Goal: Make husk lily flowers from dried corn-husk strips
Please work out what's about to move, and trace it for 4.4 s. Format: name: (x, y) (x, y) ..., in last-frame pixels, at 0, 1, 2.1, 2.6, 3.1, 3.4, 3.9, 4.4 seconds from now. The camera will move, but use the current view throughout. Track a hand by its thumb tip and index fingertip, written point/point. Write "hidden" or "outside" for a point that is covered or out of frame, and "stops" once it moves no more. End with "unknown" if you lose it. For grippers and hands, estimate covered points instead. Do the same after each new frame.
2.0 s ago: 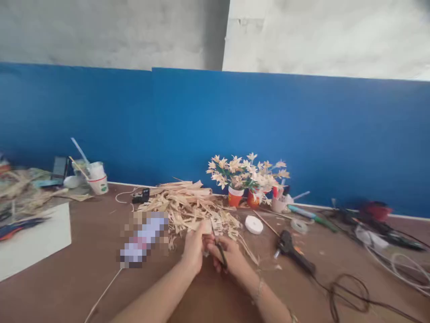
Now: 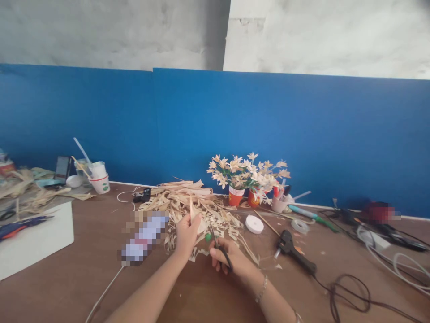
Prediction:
right hand: (210, 250)/(211, 251) (208, 247)/(213, 254) (207, 252)/(214, 256) (207, 252)/(213, 256) (207, 251)/(213, 256) (208, 253)/(215, 257) (210, 257)/(215, 261) (210, 260)/(218, 261)

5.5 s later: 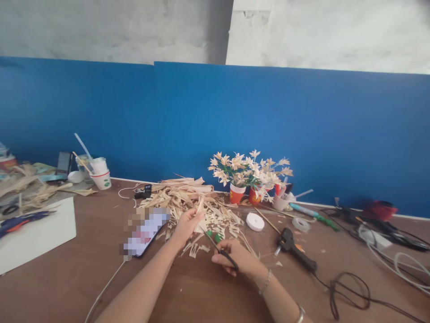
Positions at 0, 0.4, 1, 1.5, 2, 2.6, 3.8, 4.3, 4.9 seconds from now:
black-handled scissors: (219, 249) (219, 248) (220, 246) (221, 245) (221, 245) (230, 233) (224, 245) (230, 235) (230, 233)
wide dried corn-husk strip: (200, 218) (200, 218) (198, 215) (199, 215) (200, 217) (207, 224) (205, 222) (210, 227) (210, 226)
left hand: (205, 213)/(203, 219) (205, 212)/(202, 218) (202, 210)/(202, 215) (204, 212)/(203, 213) (205, 213)/(204, 216) (211, 217)/(209, 220) (207, 215)/(207, 220) (214, 219)/(213, 225) (213, 218)/(212, 224)
right hand: (211, 261)/(217, 260) (211, 259)/(218, 258) (210, 253)/(219, 254) (211, 251)/(219, 253) (210, 250)/(218, 251) (219, 235)/(222, 229) (221, 252)/(218, 244) (218, 236)/(222, 228) (220, 235)/(221, 232)

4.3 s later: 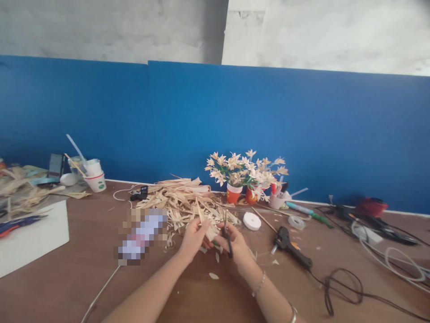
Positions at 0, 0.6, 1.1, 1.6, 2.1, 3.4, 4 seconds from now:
black-handled scissors: (226, 235) (227, 233) (217, 242) (217, 241) (217, 241) (218, 247) (217, 249)
wide dried corn-husk strip: (207, 227) (206, 227) (201, 221) (201, 221) (200, 220) stops
left hand: (211, 220)/(210, 225) (210, 219)/(209, 224) (204, 215)/(201, 217) (201, 214)/(201, 219) (201, 214)/(201, 219) (203, 216)/(202, 221) (201, 213)/(200, 217)
right hand: (215, 236)/(219, 228) (217, 235)/(218, 232) (209, 244)/(210, 248) (209, 243)/(214, 248) (209, 244)/(215, 250) (210, 255)/(217, 258) (210, 259)/(216, 260)

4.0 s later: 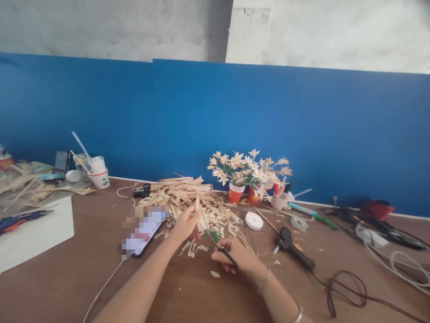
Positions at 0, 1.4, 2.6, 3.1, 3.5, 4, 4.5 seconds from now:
black-handled scissors: (219, 248) (221, 244) (221, 244) (221, 244) (227, 233) stops
wide dried corn-husk strip: (199, 217) (198, 214) (202, 217) (204, 218) (201, 217) (212, 227) (214, 230)
left hand: (204, 212)/(202, 216) (203, 211)/(201, 210) (205, 213)/(201, 216) (206, 214)/(202, 216) (203, 212)/(200, 214) (215, 222)/(213, 225) (216, 226)/(215, 230)
right hand: (211, 258)/(217, 259) (211, 251)/(219, 253) (210, 248)/(218, 251) (210, 248)/(218, 250) (216, 237)/(220, 233) (219, 233)/(223, 226) (222, 238)/(223, 228)

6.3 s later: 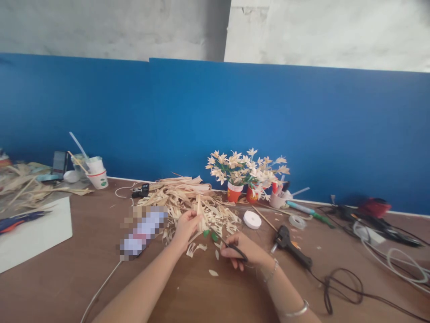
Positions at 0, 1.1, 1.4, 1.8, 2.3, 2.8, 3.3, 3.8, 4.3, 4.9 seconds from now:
black-handled scissors: (227, 246) (227, 248) (228, 249) (228, 248) (234, 234) (233, 231) (235, 231) (236, 227) stops
left hand: (204, 215)/(199, 219) (208, 222)/(202, 224) (208, 222)/(201, 224) (208, 222)/(202, 224) (202, 217)/(200, 215) (211, 239)/(215, 241) (210, 238)/(214, 242) (209, 235)/(214, 237) (211, 233)/(215, 235) (212, 235)/(214, 241)
right hand: (221, 253)/(222, 258) (222, 256)/(225, 262) (222, 257)/(225, 261) (223, 258)/(225, 260) (223, 235)/(225, 229) (223, 238)/(227, 234) (223, 242)/(228, 230) (220, 237)/(217, 239) stops

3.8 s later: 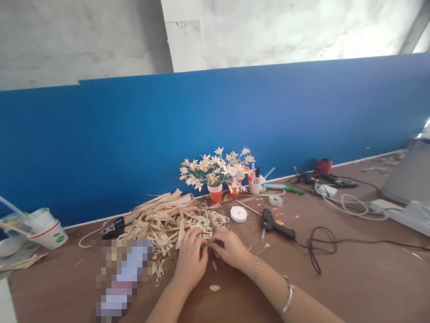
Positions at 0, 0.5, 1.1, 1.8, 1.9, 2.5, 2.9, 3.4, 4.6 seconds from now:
left hand: (202, 247)/(207, 247) (203, 245)/(208, 245) (205, 247)/(208, 252) (200, 240)/(202, 246) (201, 241)/(204, 246) (204, 245)/(206, 250) (197, 245)/(200, 250) (201, 244)/(204, 246) (204, 246)/(210, 236)
right hand: (214, 245)/(211, 248) (215, 244)/(212, 247) (214, 245)/(213, 249) (217, 234)/(214, 230) (214, 238)/(211, 235) (212, 243)/(212, 249) (216, 240)/(214, 244) (219, 245)/(210, 243) (214, 244)/(215, 250)

